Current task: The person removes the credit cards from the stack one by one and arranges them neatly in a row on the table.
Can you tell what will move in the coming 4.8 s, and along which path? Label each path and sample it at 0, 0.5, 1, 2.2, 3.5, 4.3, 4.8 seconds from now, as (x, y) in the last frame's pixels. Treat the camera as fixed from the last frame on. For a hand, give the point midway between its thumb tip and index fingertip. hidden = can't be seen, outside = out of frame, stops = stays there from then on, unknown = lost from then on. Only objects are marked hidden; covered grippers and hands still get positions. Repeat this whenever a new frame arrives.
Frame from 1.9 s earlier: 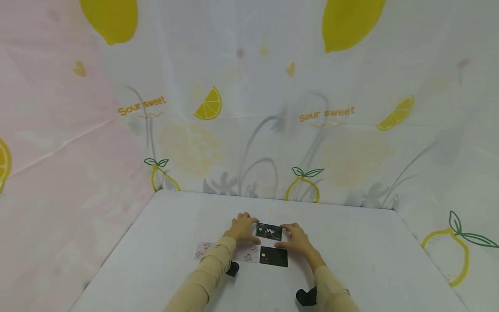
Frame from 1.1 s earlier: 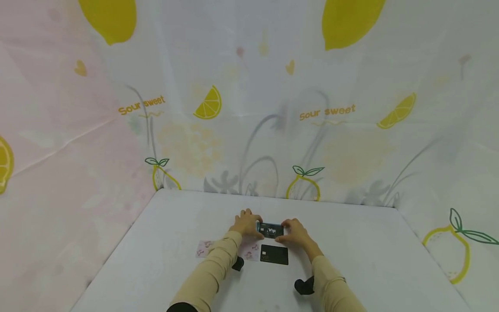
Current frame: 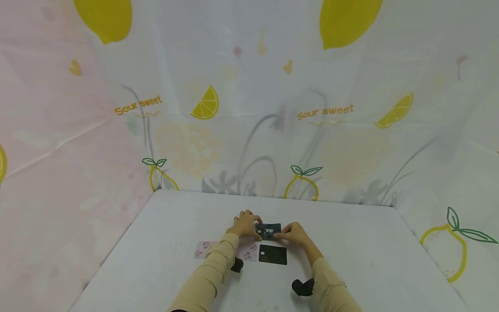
black VIP card: (268, 231) (269, 229) (270, 228) (296, 238) (306, 257) stops
left hand: (258, 233) (258, 234) (260, 233) (282, 240) (293, 259) stops
right hand: (275, 238) (276, 235) (276, 229) (301, 242) (310, 262) stops

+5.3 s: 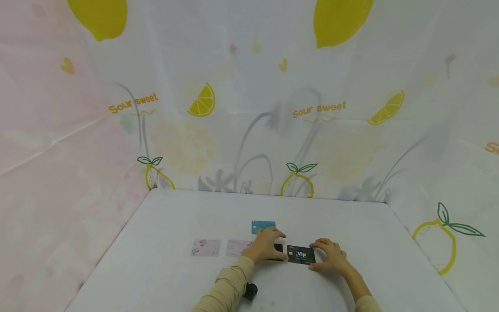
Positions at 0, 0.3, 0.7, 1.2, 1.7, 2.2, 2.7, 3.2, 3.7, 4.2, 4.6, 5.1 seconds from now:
blue VIP card: (264, 226) (264, 226) (264, 226) (264, 226) (264, 226) (264, 227) (264, 227) (265, 227) (264, 227) (262, 227) (272, 227) (298, 235)
left hand: (283, 249) (273, 238) (258, 226) (253, 228) (255, 229) (255, 231) (255, 231) (256, 231) (256, 231) (254, 232) (264, 232) (284, 238)
right hand: (306, 258) (306, 255) (304, 240) (289, 231) (274, 228) (270, 231) (267, 231) (269, 233) (270, 233) (268, 230) (274, 232) (301, 240)

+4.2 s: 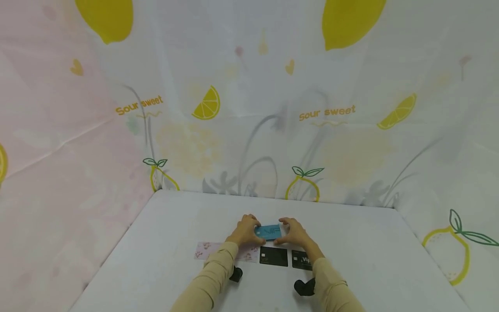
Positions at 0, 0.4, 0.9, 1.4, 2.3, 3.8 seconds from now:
blue VIP card: (268, 232) (278, 232) (305, 241) (323, 249) (341, 263) (341, 263)
left hand: (259, 236) (268, 236) (289, 243) (307, 252) (324, 265) (323, 264)
right hand: (273, 234) (278, 236) (306, 244) (325, 253) (342, 266) (347, 266)

